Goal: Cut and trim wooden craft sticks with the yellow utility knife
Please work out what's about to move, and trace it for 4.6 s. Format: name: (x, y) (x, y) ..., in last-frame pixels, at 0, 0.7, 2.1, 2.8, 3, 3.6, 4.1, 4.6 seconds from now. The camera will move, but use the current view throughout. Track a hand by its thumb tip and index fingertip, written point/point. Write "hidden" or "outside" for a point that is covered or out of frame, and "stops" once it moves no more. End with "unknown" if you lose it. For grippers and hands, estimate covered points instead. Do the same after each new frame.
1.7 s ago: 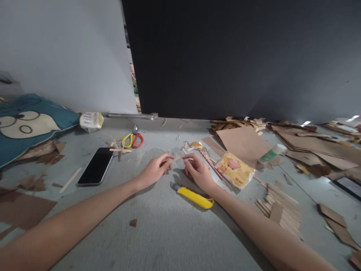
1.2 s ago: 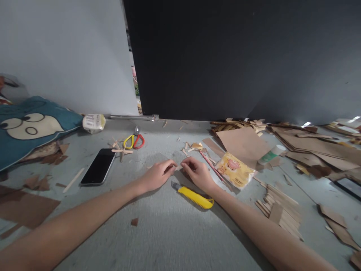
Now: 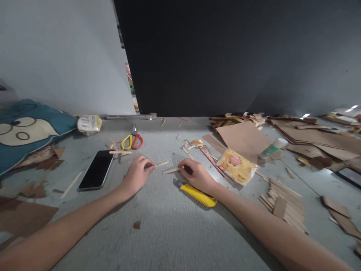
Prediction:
wooden craft stick: (71, 185) (71, 185) (73, 169) (150, 162) (151, 161) (153, 161) (147, 159) (147, 159)
left hand: (154, 166)/(153, 168) (154, 167)/(153, 169) (76, 170)/(73, 181) (147, 162)/(146, 169) (148, 163)/(148, 168) (146, 162)/(145, 165) (146, 164)/(151, 163) (160, 182)/(172, 177)

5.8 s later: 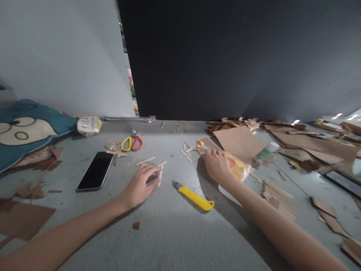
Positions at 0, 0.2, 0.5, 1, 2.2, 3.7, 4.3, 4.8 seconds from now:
pink pencil: (202, 152) (202, 152) (201, 155) (184, 184) (191, 179) (188, 182) stops
yellow utility knife: (194, 197) (194, 197) (194, 197) (199, 204) (201, 171) stops
left hand: (158, 178)/(163, 172) (160, 181)/(166, 177) (163, 186)/(166, 180) (164, 189)/(165, 173) (165, 194)/(168, 182) (166, 197)/(165, 164) stops
right hand: (206, 156)/(205, 156) (208, 160)/(200, 153) (203, 152)/(194, 149) (170, 195)/(173, 182) (176, 174)/(169, 180) (171, 180)/(174, 185) stops

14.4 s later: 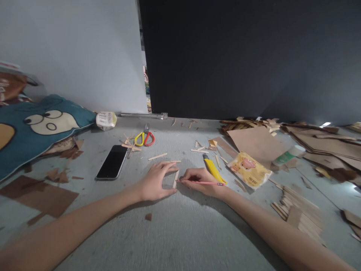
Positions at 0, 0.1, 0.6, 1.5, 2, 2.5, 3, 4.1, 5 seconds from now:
wooden craft stick: (176, 179) (176, 180) (176, 179) (176, 180) (172, 175) (175, 174) (173, 174) (175, 171) (175, 172)
pink pencil: (200, 182) (200, 182) (201, 182) (201, 181) (201, 171) (200, 176) (201, 179) (197, 180) (197, 181)
left hand: (175, 191)/(180, 167) (175, 191)/(180, 166) (175, 191)/(181, 166) (175, 190)/(181, 167) (165, 180)/(178, 163) (168, 174)/(173, 176) (175, 196)/(178, 179) (173, 191)/(180, 178) (175, 192)/(181, 180)
right hand: (182, 182)/(184, 186) (182, 182)/(185, 186) (181, 182)/(185, 186) (184, 177)/(181, 177) (186, 174)/(182, 177) (185, 175)/(180, 176) (186, 173)/(180, 174) (185, 176)/(179, 176) (183, 176)/(185, 181)

